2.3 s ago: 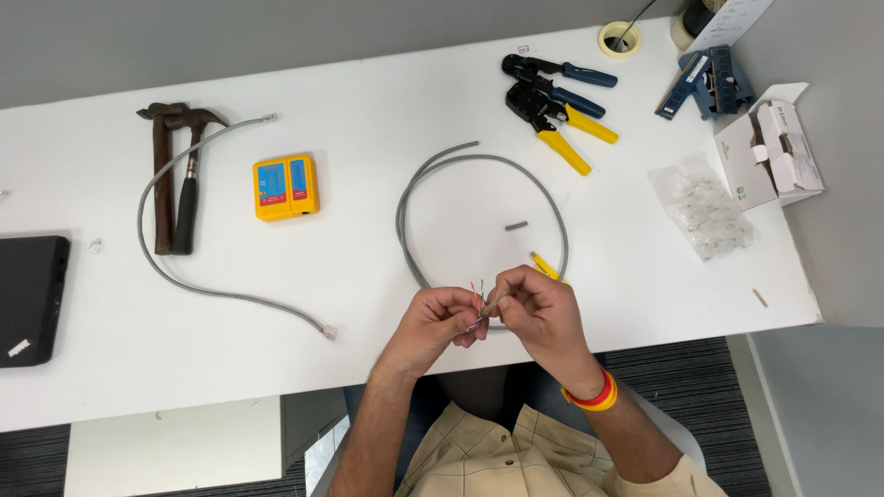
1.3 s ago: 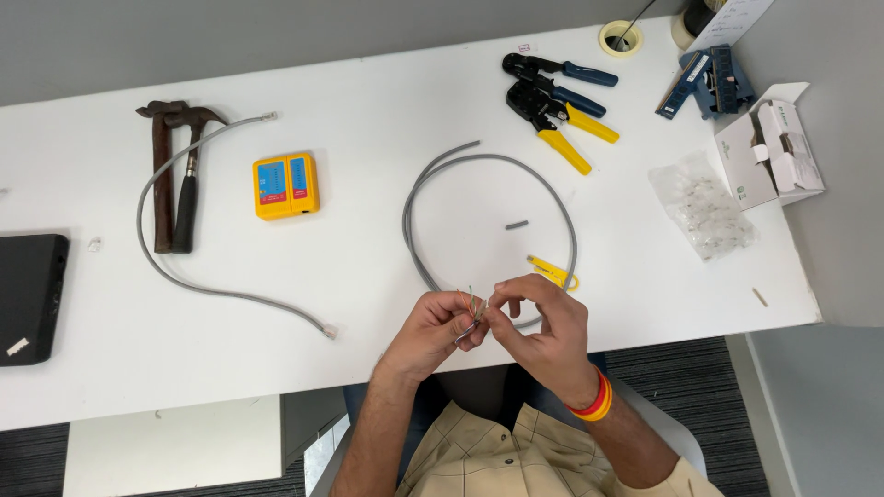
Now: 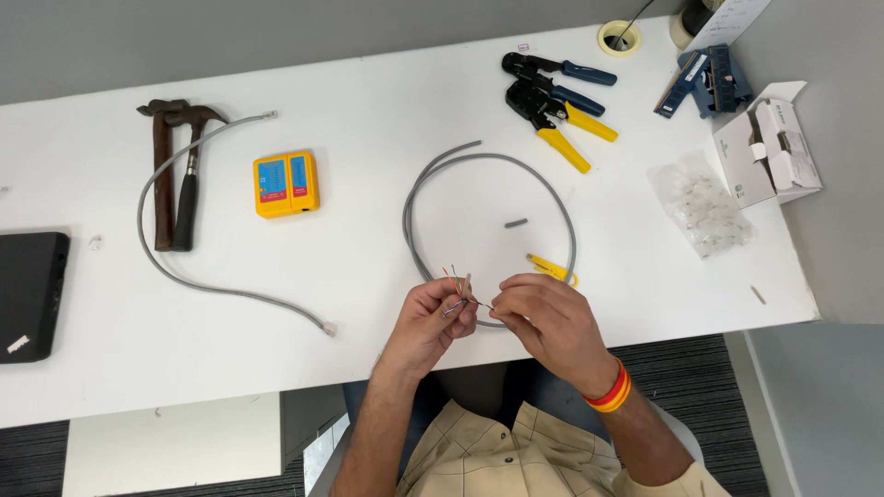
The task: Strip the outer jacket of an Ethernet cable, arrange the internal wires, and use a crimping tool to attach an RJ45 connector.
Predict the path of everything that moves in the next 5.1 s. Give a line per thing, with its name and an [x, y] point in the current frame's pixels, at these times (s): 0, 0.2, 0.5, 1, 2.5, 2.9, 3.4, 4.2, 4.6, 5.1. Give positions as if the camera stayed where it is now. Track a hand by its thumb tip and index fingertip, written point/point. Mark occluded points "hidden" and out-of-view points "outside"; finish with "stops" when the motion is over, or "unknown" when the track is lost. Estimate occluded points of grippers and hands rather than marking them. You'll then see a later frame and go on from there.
coiled grey Ethernet cable with stripped end: [407, 224] [408, 225] [407, 225] [406, 223] [408, 227] [407, 226] [408, 225] [404, 217] [357, 188] [361, 182]
left hand: [456, 295]/[468, 301] [459, 298]/[470, 305] [468, 299]/[473, 298] [479, 300]/[481, 285] [473, 298]/[472, 300] [480, 295]/[480, 287] [474, 288]/[482, 282] [487, 283]/[487, 276] [490, 252]/[486, 246] [489, 255]/[486, 249]
right hand: [495, 314]/[501, 305] [491, 312]/[498, 298] [495, 310]/[502, 296] [485, 324]/[485, 309] [507, 295]/[490, 277] [490, 321]/[498, 293] [505, 302]/[503, 284] [525, 286]/[511, 277] [551, 208]/[551, 197] [569, 100]/[571, 87]

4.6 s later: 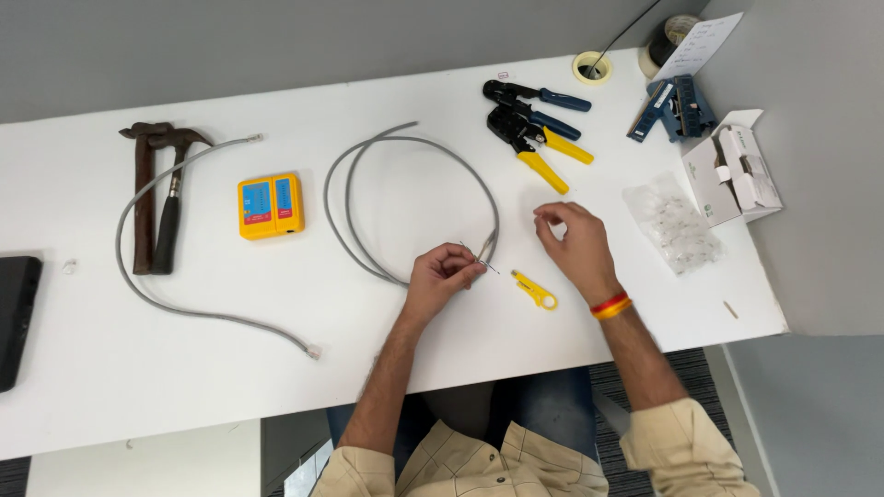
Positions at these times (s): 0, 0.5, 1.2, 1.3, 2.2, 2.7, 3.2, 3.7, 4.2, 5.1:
yellow-handled crimping tool: [533, 142] [533, 142] [533, 142] [533, 142] [533, 142] [533, 142] [538, 136] [542, 168] [559, 207] [569, 239]
right hand: [537, 225]/[537, 214] [552, 123]/[554, 111] [542, 157]/[553, 149] [539, 159]/[552, 146] [482, 252]/[482, 248] [555, 171]/[554, 156] [534, 170]/[553, 155] [547, 185]/[537, 196] [543, 249]/[539, 242] [545, 293]/[530, 267]

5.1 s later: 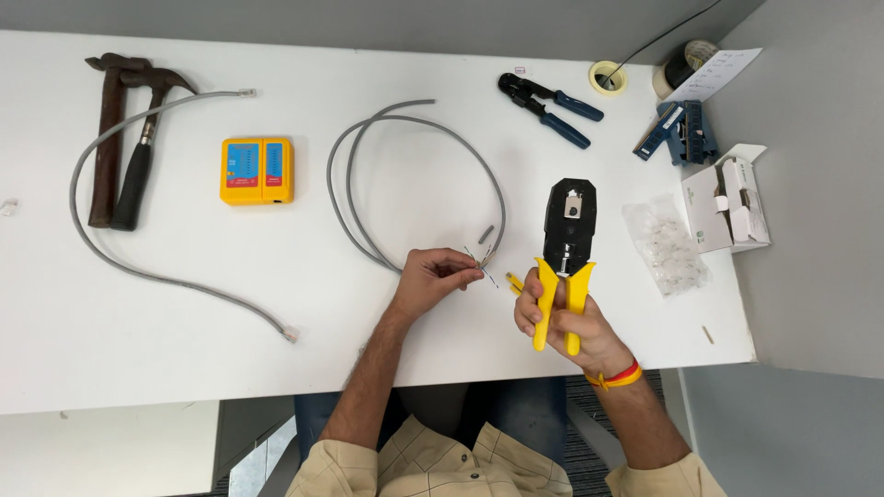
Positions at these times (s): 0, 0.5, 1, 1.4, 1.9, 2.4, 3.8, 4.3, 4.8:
yellow-handled crimping tool: [565, 260] [549, 263] [493, 264] [486, 280] [487, 280] [489, 276] [487, 288] [520, 271] [558, 218]
left hand: [476, 273]/[476, 266] [476, 271]/[476, 265] [472, 278]/[473, 267] [457, 276]/[452, 279] [465, 282]/[462, 276] [463, 277]/[462, 262] [474, 290]/[470, 272] [470, 278]/[473, 270] [470, 271]/[472, 272]
right hand: [554, 324]/[541, 294] [546, 322]/[521, 284] [513, 305]/[530, 245] [508, 315]/[520, 254] [502, 315]/[517, 257] [503, 311]/[518, 256] [507, 314]/[516, 263] [520, 316]/[517, 270] [549, 257]/[588, 232]

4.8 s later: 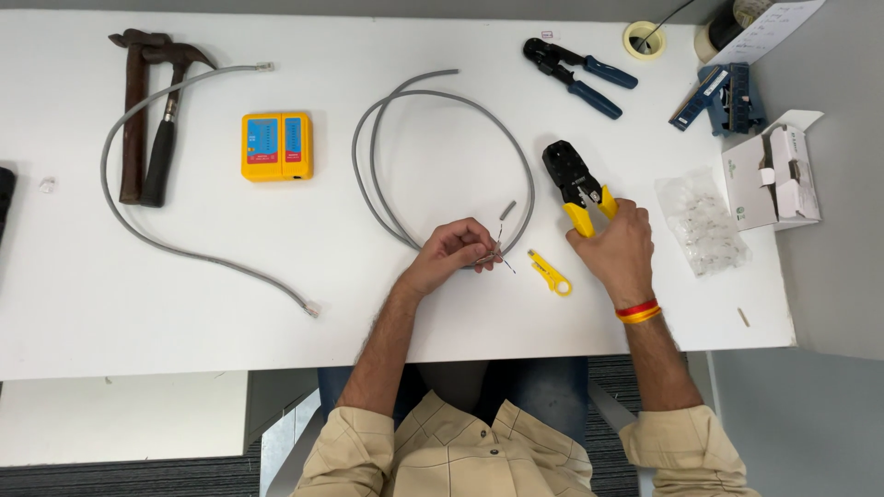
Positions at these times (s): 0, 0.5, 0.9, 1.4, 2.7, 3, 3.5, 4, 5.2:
coiled grey Ethernet cable with stripped end: [372, 163] [372, 158] [368, 159] [392, 164] [392, 172] [393, 170] [399, 169] [399, 167] [404, 161]
left hand: [486, 248]/[489, 249] [485, 247]/[489, 245] [491, 246]/[497, 239] [494, 276]/[499, 289] [479, 267]/[486, 267] [480, 274]/[483, 275] [486, 286]/[491, 272] [486, 285]/[489, 276] [483, 289]/[485, 276]
right hand: [571, 233]/[615, 207] [560, 228]/[614, 209] [562, 231]/[617, 207] [522, 275]/[514, 258] [501, 271]/[499, 260] [510, 271]/[502, 262] [512, 270]/[529, 281] [512, 272]/[514, 260] [514, 278]/[509, 261]

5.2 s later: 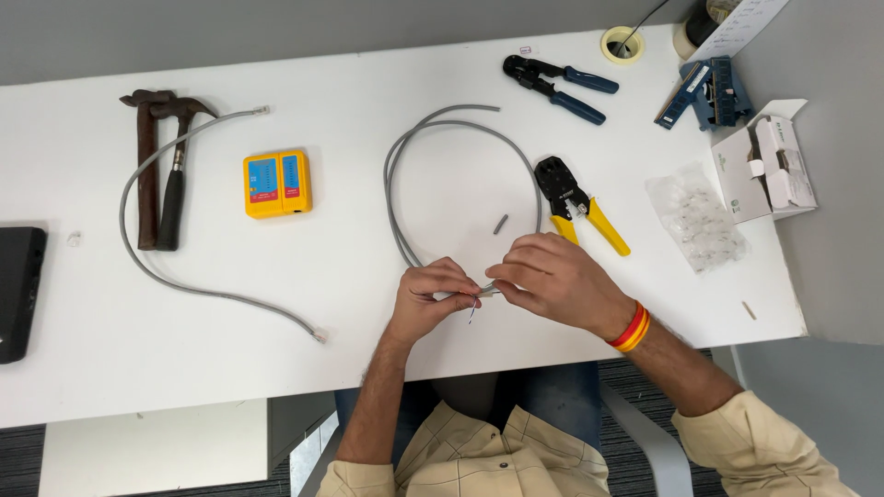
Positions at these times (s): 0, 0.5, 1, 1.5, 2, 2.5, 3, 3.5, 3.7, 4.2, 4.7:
right hand: [498, 290]/[491, 274] [498, 301]/[505, 299] [500, 277]/[508, 299] [503, 291]/[494, 279] [500, 300]/[500, 294] [500, 289]/[497, 286] [506, 288]/[503, 280] [506, 297]/[511, 299] [512, 277]/[521, 295] [513, 285]/[511, 273] [514, 288]/[525, 296]

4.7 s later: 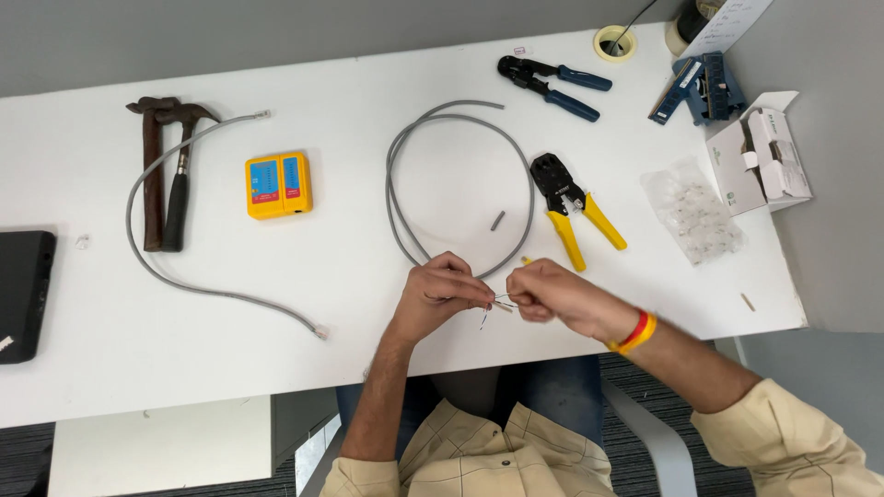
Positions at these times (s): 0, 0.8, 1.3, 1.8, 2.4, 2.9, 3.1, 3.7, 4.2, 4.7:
left hand: [488, 307]/[490, 295] [485, 306]/[486, 293] [483, 294]/[485, 280] [482, 290]/[483, 277] [488, 287]/[491, 273] [487, 283]/[491, 280] [481, 279]/[483, 280] [478, 274]/[484, 261] [495, 290]/[501, 274] [494, 286]/[499, 276]
right hand: [511, 289]/[522, 297] [508, 294]/[516, 295] [512, 268]/[513, 273] [506, 293]/[504, 281] [518, 268]/[520, 255] [500, 277]/[496, 258] [503, 277]/[501, 268] stops

